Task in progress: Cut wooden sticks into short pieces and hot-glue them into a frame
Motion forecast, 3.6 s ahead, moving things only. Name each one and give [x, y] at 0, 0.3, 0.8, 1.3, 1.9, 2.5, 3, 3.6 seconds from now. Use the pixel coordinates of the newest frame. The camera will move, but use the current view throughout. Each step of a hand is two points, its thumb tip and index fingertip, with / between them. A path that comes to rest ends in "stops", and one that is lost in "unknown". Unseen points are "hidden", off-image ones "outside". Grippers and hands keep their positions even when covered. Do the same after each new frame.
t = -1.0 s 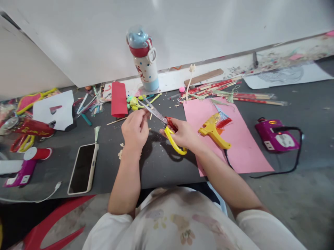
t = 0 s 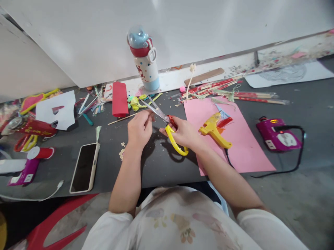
left hand: [150, 116]/[154, 119] [151, 116]/[155, 116] [149, 120]/[156, 121] [150, 119]/[154, 123] [152, 119]/[156, 124] [151, 115]/[154, 112] [148, 118]/[153, 121] [149, 117]/[153, 118]

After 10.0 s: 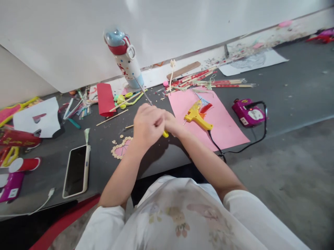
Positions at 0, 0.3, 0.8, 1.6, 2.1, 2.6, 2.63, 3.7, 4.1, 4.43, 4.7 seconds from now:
scissors with red and yellow handles: [150, 103] [150, 113] [147, 119] [148, 119] [149, 118] [146, 121] [146, 122] [144, 125] stops
left hand: [159, 114]/[154, 126] [127, 107]/[128, 103] [126, 115]/[132, 115] [129, 118]/[136, 117] [132, 117]/[134, 112] [86, 110]/[114, 100] [86, 111]/[115, 100] [86, 117]/[111, 110] [96, 120]/[104, 115] [102, 119]/[105, 114] [106, 118]/[106, 113]
right hand: [153, 121]/[155, 120] [150, 126]/[153, 123] [148, 133]/[152, 126] [147, 134]/[152, 127] [150, 132]/[155, 126] [148, 131]/[153, 124] [148, 131]/[153, 124] [147, 131]/[152, 125] stops

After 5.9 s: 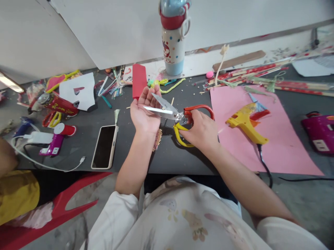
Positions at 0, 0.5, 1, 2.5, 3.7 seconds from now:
scissors with red and yellow handles: [178, 116] [187, 109] stops
left hand: [137, 97]/[148, 92] [173, 100]/[177, 101] [171, 104]/[174, 108] [171, 105]/[175, 105] [172, 107]/[175, 109]

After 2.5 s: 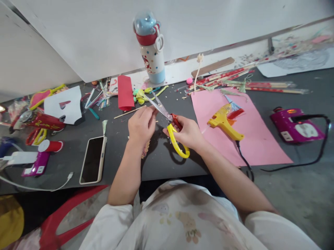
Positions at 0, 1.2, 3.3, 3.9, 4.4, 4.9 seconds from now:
scissors with red and yellow handles: [170, 118] [169, 118] [178, 106] [181, 103] [177, 114] [170, 118]
left hand: [153, 114]/[157, 113] [155, 115]/[158, 117] [204, 126]/[212, 120] [203, 125]/[215, 119] [155, 109]/[158, 100] [150, 115]/[155, 115]

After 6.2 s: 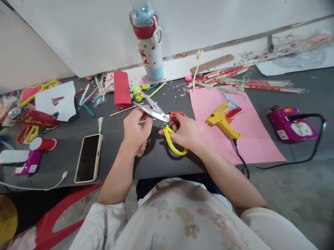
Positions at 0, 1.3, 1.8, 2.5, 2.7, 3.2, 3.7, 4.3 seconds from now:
scissors with red and yellow handles: [166, 119] [165, 121] [162, 124] [157, 121] [154, 120] [154, 120] [154, 115] [155, 116]
left hand: [149, 115]/[152, 108] [141, 137]/[141, 96] [144, 127]/[145, 105] [136, 122]/[139, 102] [133, 120]/[134, 101] [130, 120]/[133, 101] [132, 113]/[133, 98] [133, 113]/[135, 99]
right hand: [162, 131]/[173, 127] [163, 131]/[174, 125] [161, 135]/[169, 127] [166, 137]/[165, 121] [165, 136]/[166, 121] [164, 136]/[166, 123] [175, 122]/[167, 112] [168, 127]/[168, 112]

